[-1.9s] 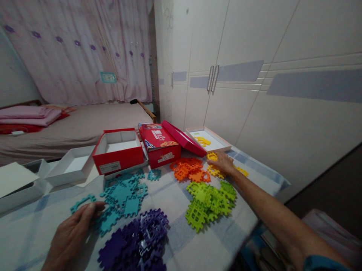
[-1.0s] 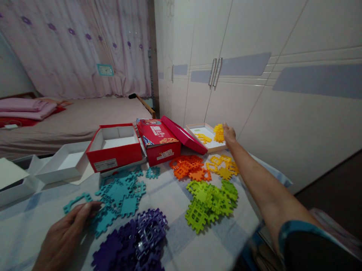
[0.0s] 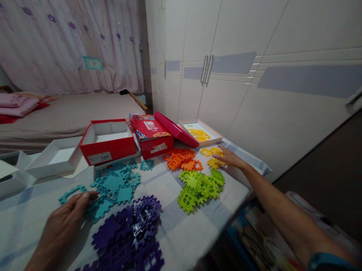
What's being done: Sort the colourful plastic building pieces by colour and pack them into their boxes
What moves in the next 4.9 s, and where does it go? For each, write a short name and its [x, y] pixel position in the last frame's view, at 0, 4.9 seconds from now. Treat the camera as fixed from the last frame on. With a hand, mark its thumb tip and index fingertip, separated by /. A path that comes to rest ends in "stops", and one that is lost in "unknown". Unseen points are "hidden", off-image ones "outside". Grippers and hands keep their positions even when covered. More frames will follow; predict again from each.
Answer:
right hand: [213, 155]/[217, 147] [206, 143]/[209, 141]

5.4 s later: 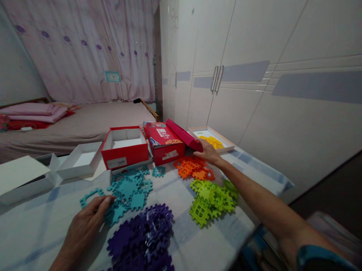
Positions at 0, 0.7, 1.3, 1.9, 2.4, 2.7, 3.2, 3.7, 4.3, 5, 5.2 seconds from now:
magenta box lid with flower print: [184, 135] [213, 133] [214, 136] [212, 136] [212, 136] [212, 135] [212, 136] [212, 136] [219, 141] stops
shallow cream box base: [213, 140] [213, 140] [213, 140] [210, 148] [210, 149] [211, 149] [211, 150] [213, 150] [216, 151] stops
red printed shoebox with hinged lid: [164, 142] [164, 142] [164, 142] [164, 142] [164, 142] [164, 142] [164, 142] [164, 142] [162, 143] [169, 141] [178, 140]
right hand: [195, 154]/[194, 142] [226, 134]/[227, 133] [228, 141]/[227, 143] [228, 142]/[227, 142] unknown

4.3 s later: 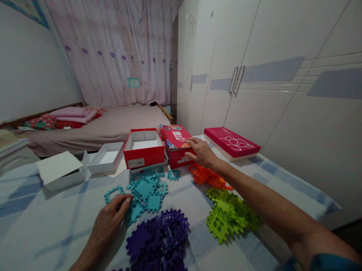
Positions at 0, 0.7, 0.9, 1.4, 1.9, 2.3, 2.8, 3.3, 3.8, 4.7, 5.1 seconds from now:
red printed shoebox with hinged lid: [178, 146] [184, 144] [193, 143] [199, 144] [204, 146] stops
bunch of orange building pieces: hidden hidden hidden hidden hidden [208, 172] [209, 168] [207, 137] [200, 144] hidden hidden
bunch of orange building pieces: hidden hidden hidden hidden hidden hidden hidden [214, 180] [213, 177] [207, 137] [199, 144]
right hand: [186, 153]/[185, 142] [197, 137]/[194, 136] [206, 137]/[203, 135] unknown

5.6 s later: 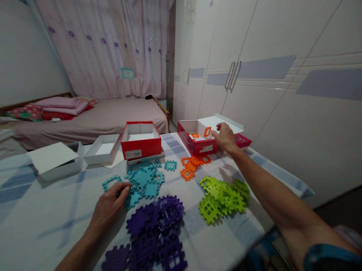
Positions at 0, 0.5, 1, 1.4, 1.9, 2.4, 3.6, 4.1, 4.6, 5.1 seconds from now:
bunch of orange building pieces: [193, 166] [191, 167] [195, 161] [200, 145] [196, 137] [196, 137] [196, 137] [196, 137] [196, 137] hidden
orange square frame piece: hidden hidden hidden [202, 166] [202, 166] [188, 159] hidden hidden hidden hidden
right hand: [212, 133]/[214, 129] [187, 172]/[194, 159] [194, 167]/[193, 159] [199, 148]/[198, 144] [202, 153]/[203, 150] [186, 164]/[187, 158] [192, 147]/[193, 142] [221, 130]/[226, 127] unknown

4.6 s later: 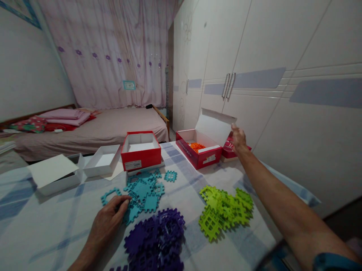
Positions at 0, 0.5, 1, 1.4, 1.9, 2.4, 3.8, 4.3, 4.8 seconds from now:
red lidless box with white interior: [141, 150] [141, 150] [141, 150] [141, 150] [141, 150] [143, 150] [274, 180] [267, 176] [269, 179]

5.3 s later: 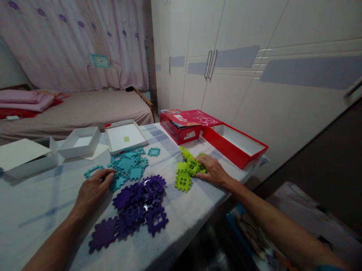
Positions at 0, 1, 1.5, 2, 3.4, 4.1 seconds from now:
bunch of lime green building pieces: [197, 166] [208, 151] [232, 140] [237, 145] stops
right hand: [196, 175]/[193, 159] [203, 151]/[203, 146] [230, 128]/[233, 121] [203, 160]/[199, 151] [201, 156]/[203, 152] [204, 172]/[206, 166]

